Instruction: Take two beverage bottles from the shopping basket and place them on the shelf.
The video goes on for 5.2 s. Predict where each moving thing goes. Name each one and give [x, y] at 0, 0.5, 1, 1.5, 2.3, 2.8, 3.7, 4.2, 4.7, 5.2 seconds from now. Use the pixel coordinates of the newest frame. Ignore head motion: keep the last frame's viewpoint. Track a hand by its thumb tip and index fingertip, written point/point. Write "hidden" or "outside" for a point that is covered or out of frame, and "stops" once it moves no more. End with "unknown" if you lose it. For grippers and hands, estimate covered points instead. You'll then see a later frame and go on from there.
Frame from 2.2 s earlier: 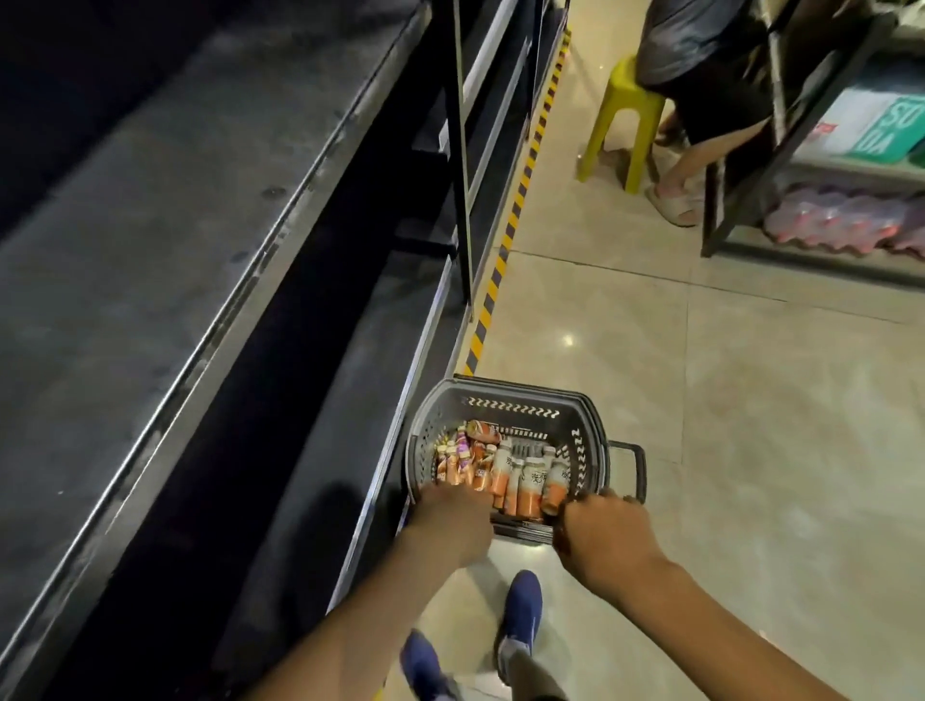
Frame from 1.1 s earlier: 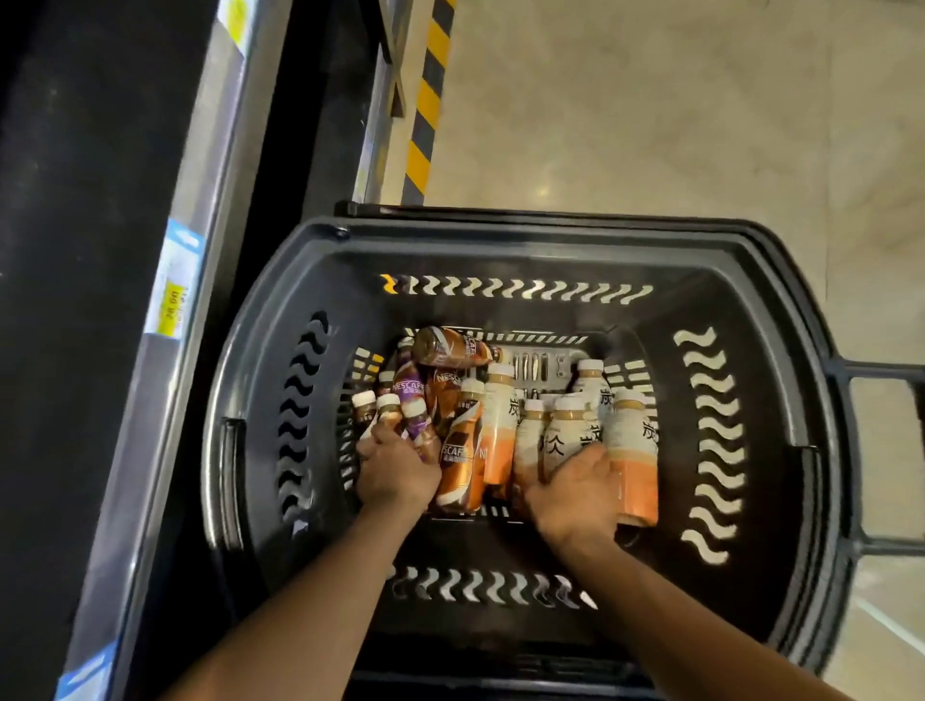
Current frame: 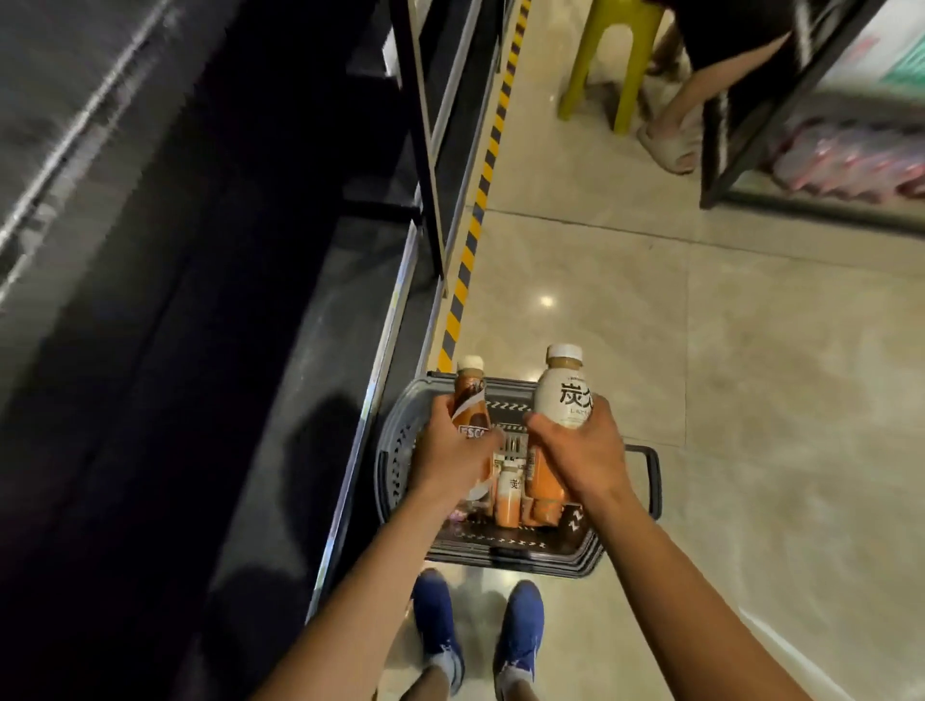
brown-orange Nescafe coffee bottle: [471, 426] [294, 649] hidden hidden hidden hidden hidden hidden hidden hidden
white and orange latte bottle: [558, 426] [771, 557] hidden hidden hidden hidden hidden hidden hidden hidden
left hand: [503, 431]/[474, 400] [460, 630]/[269, 504] unknown
right hand: [529, 417]/[563, 403] [622, 588]/[737, 400] unknown

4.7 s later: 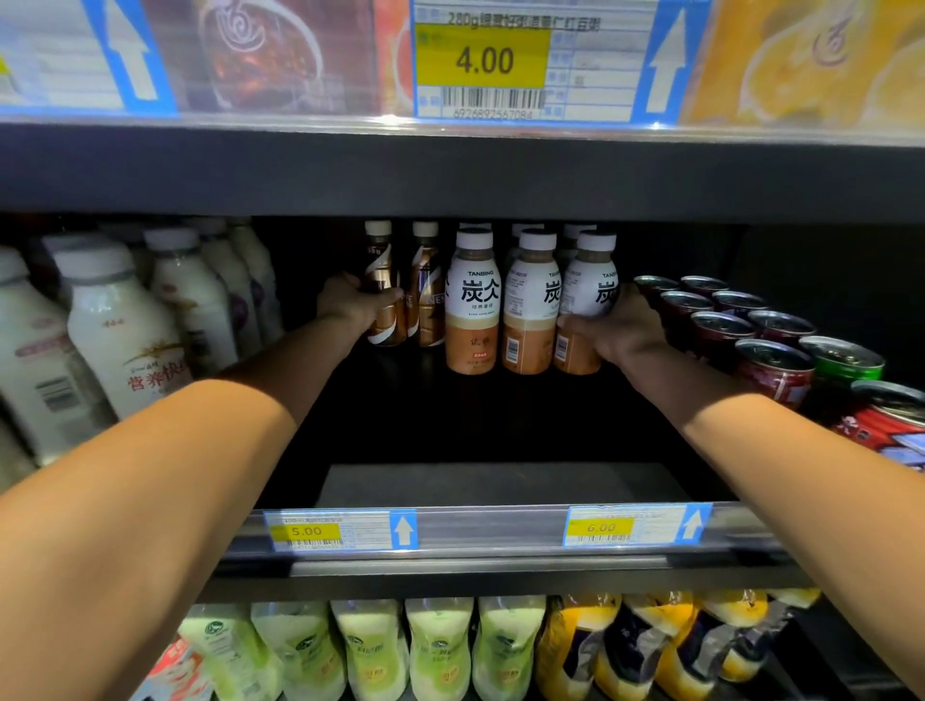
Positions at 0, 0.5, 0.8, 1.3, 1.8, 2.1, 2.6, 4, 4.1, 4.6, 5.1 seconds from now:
left hand: [404, 290]/[371, 289] [417, 297]/[388, 293] [595, 365]/[566, 377] outside outside outside outside outside outside outside outside
right hand: [559, 319]/[600, 298] [574, 327]/[596, 328] [669, 372]/[674, 380] outside unknown

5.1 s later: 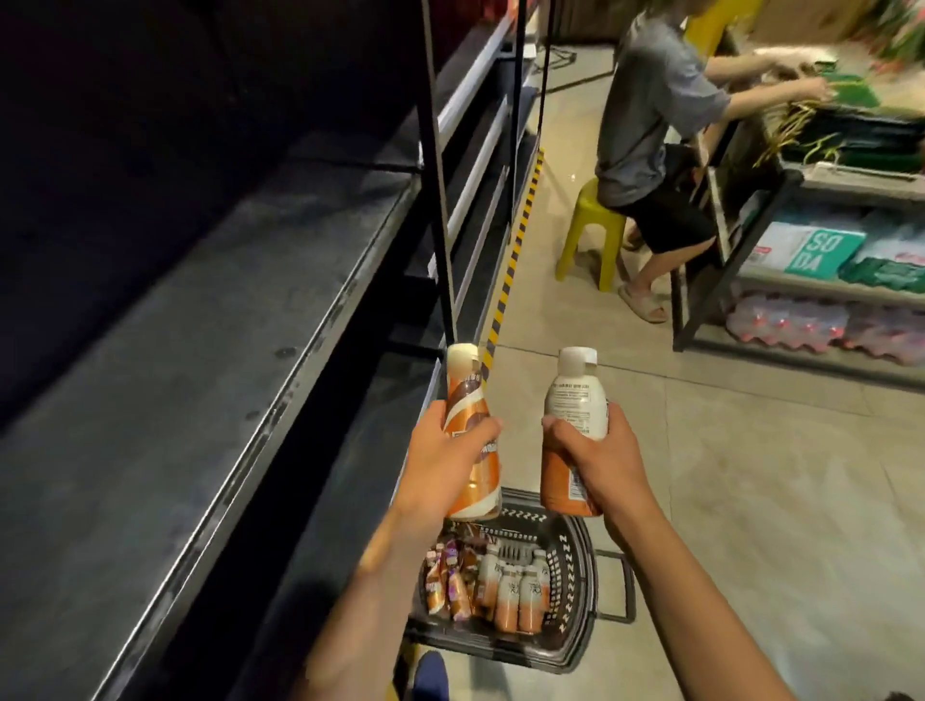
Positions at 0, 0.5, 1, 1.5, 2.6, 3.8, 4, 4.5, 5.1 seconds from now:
brown-orange Nescafe coffee bottle: [470, 434] [150, 620] hidden hidden hidden hidden hidden hidden hidden
white and orange latte bottle: [574, 431] [342, 455] hidden hidden hidden hidden hidden hidden hidden
left hand: [503, 422]/[481, 413] [212, 541]/[170, 550] unknown
right hand: [544, 417]/[573, 401] [283, 485]/[307, 423] unknown

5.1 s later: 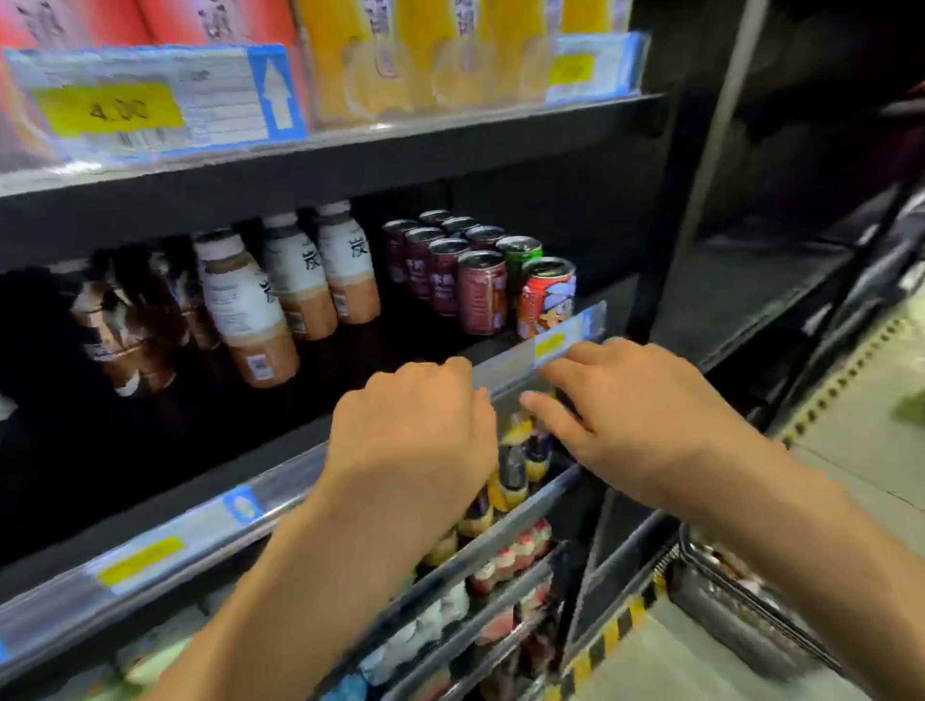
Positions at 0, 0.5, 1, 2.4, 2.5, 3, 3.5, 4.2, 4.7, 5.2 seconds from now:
purple and orange Nescafe bottle: hidden hidden hidden [710, 579] [710, 578] [775, 542] [914, 420] [919, 305] [871, 269] [829, 410]
white and orange latte bottle: hidden hidden hidden [793, 625] [792, 625] [847, 571] outside outside outside [904, 332]
left hand: [492, 372]/[466, 384] [865, 503]/[835, 504] [894, 479]/[887, 488] [728, 593]/[702, 574] [728, 591]/[701, 571] [794, 551]/[779, 538] outside/[915, 410] outside/[916, 295] [859, 260]/[844, 252] [782, 368]/[761, 369]
right hand: [515, 386]/[535, 383] outside outside [779, 610]/[799, 640] [781, 610]/[801, 641] [832, 562]/[847, 579] outside outside [874, 250]/[852, 245] [855, 331]/[787, 314]

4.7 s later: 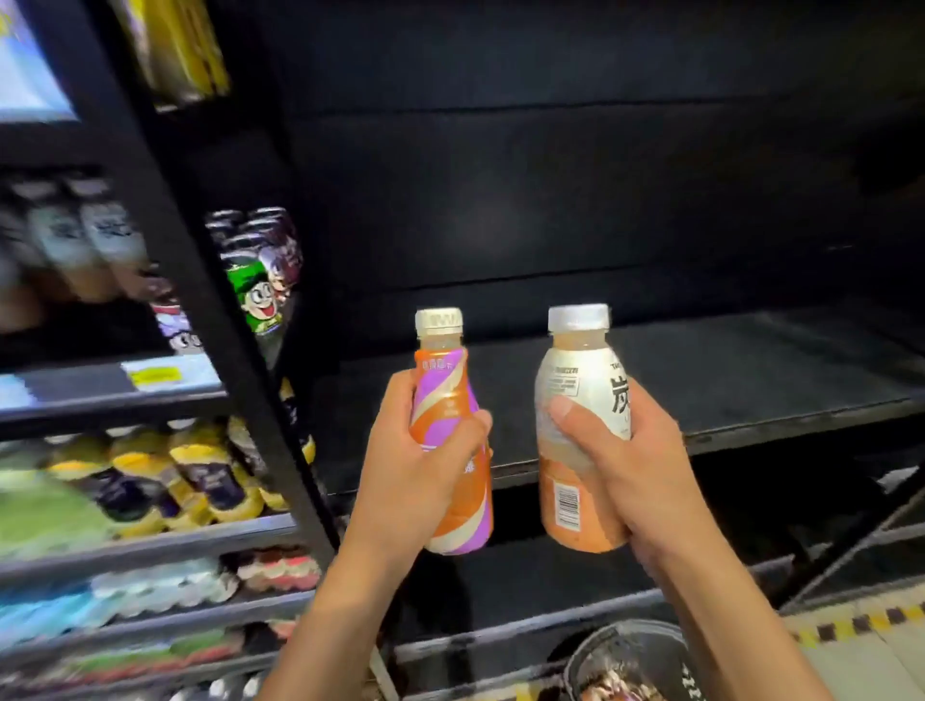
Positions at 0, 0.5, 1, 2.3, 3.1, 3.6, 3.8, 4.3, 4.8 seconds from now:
purple and orange Nescafe bottle: [449, 431] outside outside outside outside outside outside outside hidden
white and orange latte bottle: [584, 429] outside outside outside outside outside outside outside outside
left hand: [493, 412]/[468, 392] outside outside outside outside outside outside outside outside
right hand: [545, 405]/[559, 387] outside outside outside/[17, 244] outside/[23, 246] outside/[30, 248] outside/[35, 251] [2, 296]/[35, 304] outside

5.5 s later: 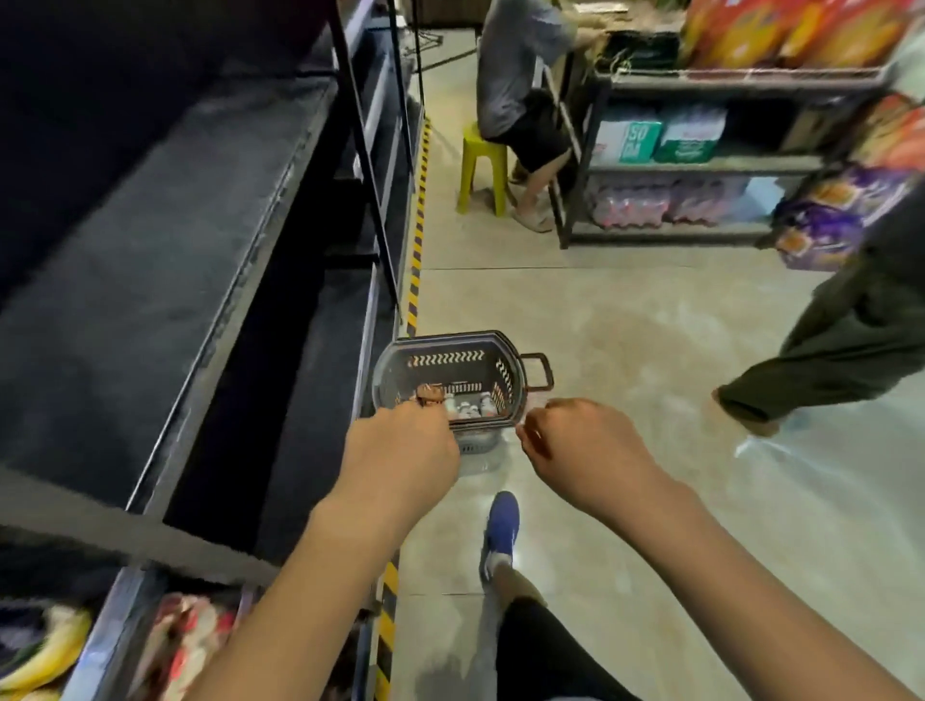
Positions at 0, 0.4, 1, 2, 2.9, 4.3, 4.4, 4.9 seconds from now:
brown-orange Nescafe coffee bottle: hidden hidden [420, 346] [407, 423] [433, 220] outside hidden hidden
white and orange latte bottle: hidden [467, 414] [467, 414] [466, 418] [483, 220] outside hidden hidden
left hand: [444, 415]/[437, 423] [452, 310]/[449, 319] [444, 354]/[440, 360] [425, 427]/[404, 424] [449, 214]/[435, 214] unknown
right hand: [519, 421]/[534, 432] [506, 309]/[512, 318] [480, 362]/[482, 363] [453, 421]/[473, 416] [466, 212]/[488, 216] outside unknown

